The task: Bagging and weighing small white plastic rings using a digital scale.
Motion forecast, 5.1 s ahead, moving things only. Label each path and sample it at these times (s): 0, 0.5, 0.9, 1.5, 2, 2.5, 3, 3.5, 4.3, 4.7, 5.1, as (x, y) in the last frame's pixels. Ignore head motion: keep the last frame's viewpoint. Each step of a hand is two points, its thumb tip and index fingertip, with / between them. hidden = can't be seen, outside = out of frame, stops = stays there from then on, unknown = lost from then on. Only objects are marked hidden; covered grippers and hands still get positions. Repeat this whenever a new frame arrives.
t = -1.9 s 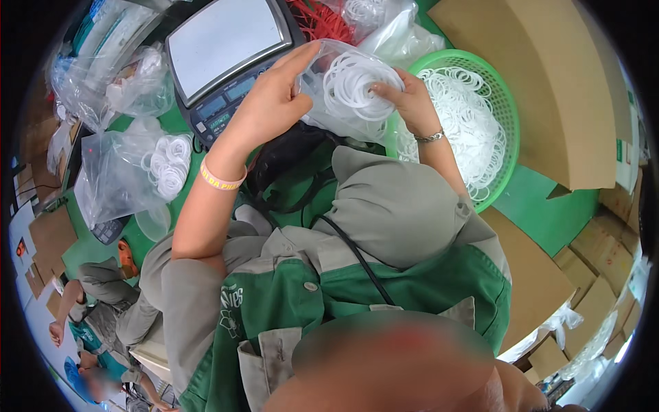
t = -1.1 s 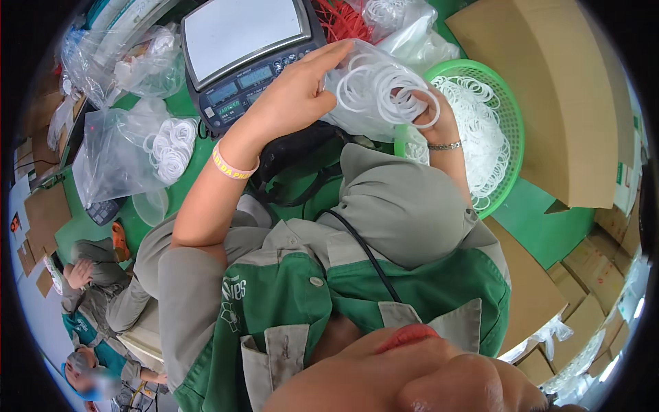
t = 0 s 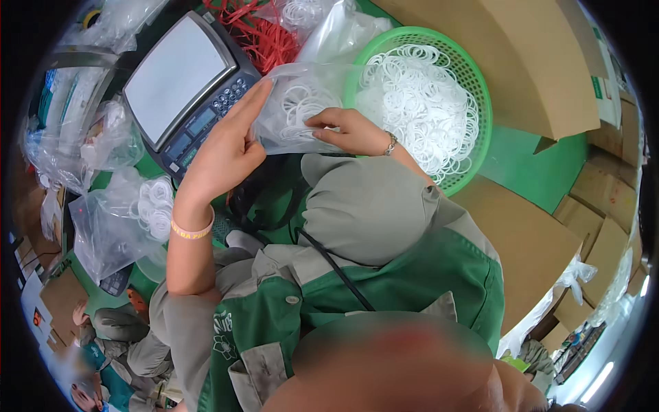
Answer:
tied bundle of folded plastic bags: hidden hidden hidden hidden hidden outside outside (152, 5) outside outside outside
left hand: (248, 147)/(270, 81) (245, 138)/(258, 82) (257, 130)/(271, 78) (227, 140)/(228, 133) (126, 159)/(126, 160) (126, 140)/(124, 139) (136, 119)/(132, 118) (155, 116)/(153, 110) (177, 101)/(183, 88) (187, 99)/(193, 85) (192, 100)/(197, 87)
right hand: (317, 135)/(310, 124) (398, 90)/(402, 83) (426, 94)/(431, 96) (322, 110)/(320, 115) (335, 76)/(338, 86) (337, 72)/(341, 82) (341, 75)/(342, 83) (207, 30)/outside outside outside outside

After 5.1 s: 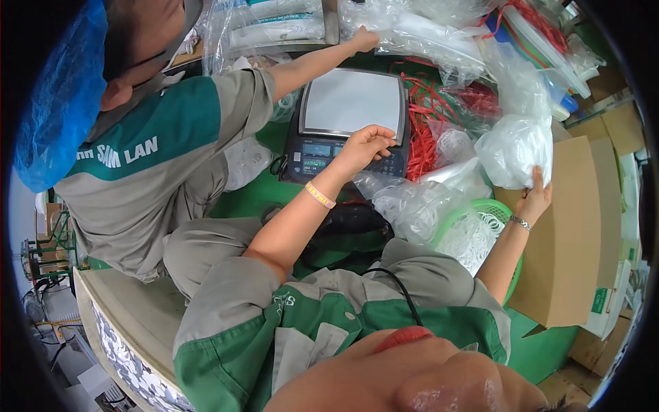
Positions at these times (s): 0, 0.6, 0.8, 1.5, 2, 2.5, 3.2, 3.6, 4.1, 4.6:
tied bundle of folded plastic bags: (518, 129) (361, 65) (350, 81) (329, 106) stops
large crumpled bunch of clear plastic bags: hidden hidden hidden (373, 13) (373, 13) (373, 11) (381, 21) (399, 62) (328, 44) (136, 171)
left hand: (388, 141)/(394, 137) (375, 67)/(359, 74) (376, 74)/(363, 69) (355, 94)/(357, 84) unknown
right hand: (537, 167)/(540, 167) (401, 105)/(408, 104) (391, 111)/(391, 109) (363, 23)/(362, 22) (386, 7)/outside (385, 17)/(394, 14) (389, 52)/(391, 51) (404, 111)/(403, 102) (344, 99)/(335, 83) (380, 56)/(408, 42)

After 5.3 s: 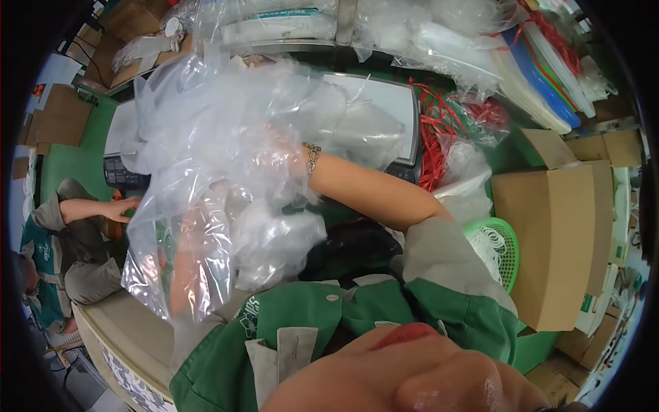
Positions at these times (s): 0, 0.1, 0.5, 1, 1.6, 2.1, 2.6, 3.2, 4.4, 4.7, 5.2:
large crumpled bunch of clear plastic bags: (211, 165) (187, 177) (109, 258) (154, 235) (132, 255) (132, 255) hidden hidden hidden hidden hidden
small crumpled clear plastic bag: (278, 134) (270, 149) (244, 211) (244, 211) (226, 241) (146, 237) hidden hidden hidden hidden hidden
left hand: (158, 203)/(166, 191) (148, 208)/(155, 195) (116, 269)/(118, 262) (147, 251)/(138, 259) (216, 242)/(205, 223) (154, 255)/(145, 241) (257, 132)/(253, 113) (357, 127)/(351, 105) (361, 130)/(354, 112) stops
right hand: (237, 164)/(223, 139) (245, 180)/(227, 156) (360, 216)/(354, 205) (305, 221)/(297, 214) (244, 256)/(228, 248) (388, 220)/(382, 206) (405, 153)/(400, 143) (443, 60)/(436, 52) (394, 21)/(390, 14) (404, 6)/(414, 4) (392, 10)/(395, 9)

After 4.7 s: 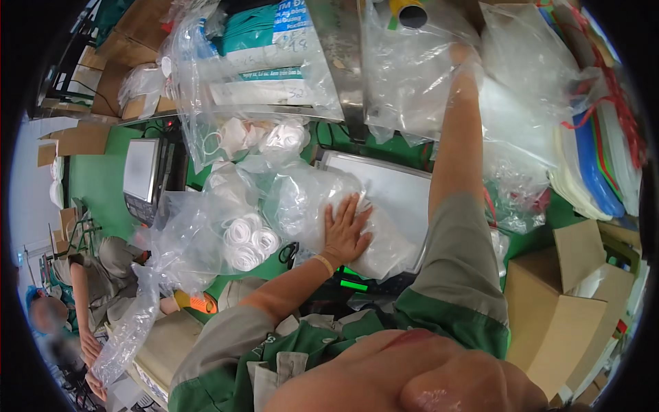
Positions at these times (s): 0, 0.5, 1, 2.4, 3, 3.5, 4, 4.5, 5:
crumpled clear plastic bag: hidden hidden hidden (444, 89) (428, 101) (413, 204) (323, 353) (160, 293) (166, 270)
left hand: (370, 234)/(367, 207) (372, 234)/(370, 207) (369, 233)/(366, 206) (374, 233)/(373, 207) (374, 230)/(373, 204) (374, 219)/(372, 193) (315, 354)/(321, 332) (152, 313)/(146, 307) (185, 297)/(164, 297)
right hand: (451, 42)/(464, 39) (432, 53)/(437, 51) (419, 110)/(432, 99) (449, 52)/(456, 53) (416, 83)/(429, 73) (430, 199)/(434, 183) (302, 344)/(291, 329) (341, 344)/(339, 333) (395, 322)/(394, 313)

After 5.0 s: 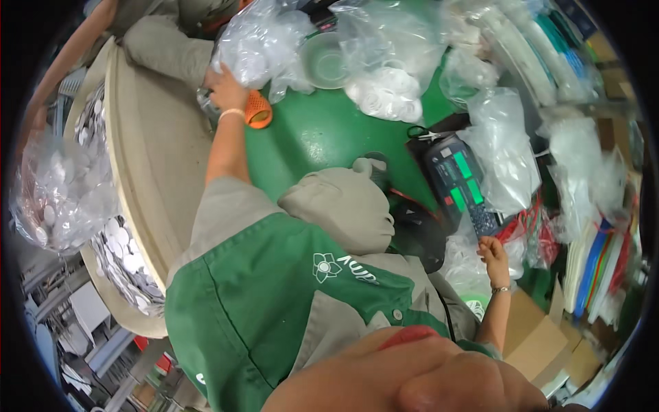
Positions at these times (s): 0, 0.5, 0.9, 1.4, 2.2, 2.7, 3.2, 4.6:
clear plastic bag for white rings: (463, 266) (463, 266) (463, 266) (463, 266) (463, 266) (459, 260) (464, 272) (498, 307)
tied bundle of folded plastic bags: (505, 149) (505, 149) (505, 149) (502, 150) (586, 171) hidden hidden hidden
crumpled clear plastic bag: (257, 46) (241, 55) (255, 53) (309, 59) stops
left hand: (242, 89)/(219, 70) (245, 91)/(238, 74) (258, 75)/(244, 63) (436, 315)/(475, 305) (437, 240)/(460, 220) (425, 233)/(446, 221) (406, 191)/(415, 173) (510, 277)/(513, 275)
right hand: (481, 246)/(481, 239) (489, 249)/(491, 240) (507, 321)/(507, 316) (508, 193)/(528, 190) (624, 196)/(626, 194) (451, 262)/(456, 254) (478, 273)/(485, 262) (478, 350)/(479, 347)

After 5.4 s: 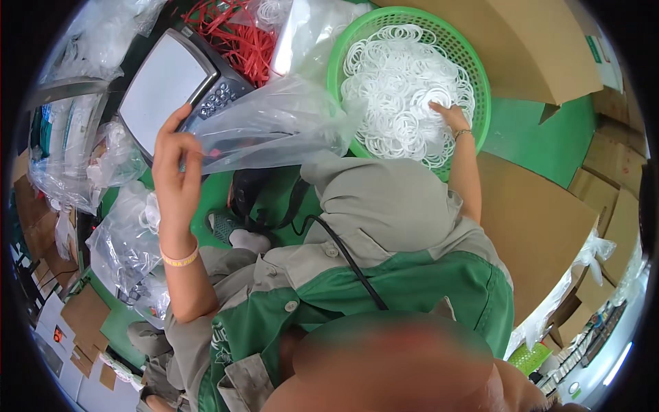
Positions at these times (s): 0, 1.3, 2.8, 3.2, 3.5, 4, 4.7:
clear plastic bag for white rings: (283, 126) (278, 96) (92, 154) (106, 131) (112, 131) (123, 134) (120, 131)
handful of white plastic rings: (435, 103) (465, 71) (93, 163) (110, 134) (117, 137) (122, 137) (125, 132)
left hand: (193, 146)/(197, 142) (254, 73)/(257, 54) unknown
right hand: (430, 102)/(440, 98) (457, 77)/(468, 65) unknown

